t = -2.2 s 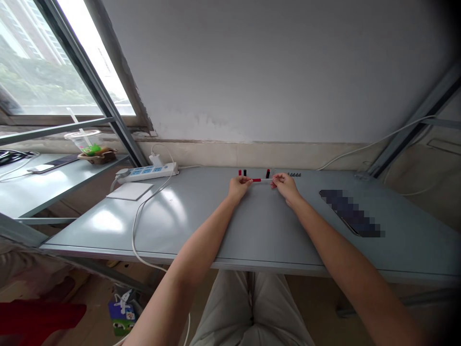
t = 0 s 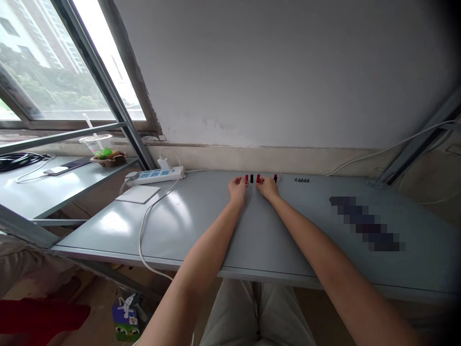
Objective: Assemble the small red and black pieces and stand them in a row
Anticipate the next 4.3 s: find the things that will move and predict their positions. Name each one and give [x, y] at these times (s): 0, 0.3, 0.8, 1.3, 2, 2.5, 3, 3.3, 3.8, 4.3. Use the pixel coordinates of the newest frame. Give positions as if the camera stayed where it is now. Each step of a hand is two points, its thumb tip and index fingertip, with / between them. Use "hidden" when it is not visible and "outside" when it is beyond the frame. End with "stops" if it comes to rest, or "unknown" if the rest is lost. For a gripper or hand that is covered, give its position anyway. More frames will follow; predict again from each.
small black tube piece: [276, 178] [276, 178] [276, 178] [276, 178] [271, 183] stops
left hand: [245, 178]/[247, 179] [245, 178]/[247, 179] [249, 178]/[250, 180] [274, 193]/[275, 179] [272, 184]/[275, 184] [265, 188]/[264, 189] stops
right hand: [258, 184]/[257, 183] [257, 183]/[257, 184] [265, 189]/[265, 188] [280, 193]/[278, 190] [277, 192]/[275, 186] [276, 189]/[275, 185] [281, 186]/[278, 185] [283, 183]/[281, 184] [284, 180]/[284, 184] [281, 182]/[281, 185]

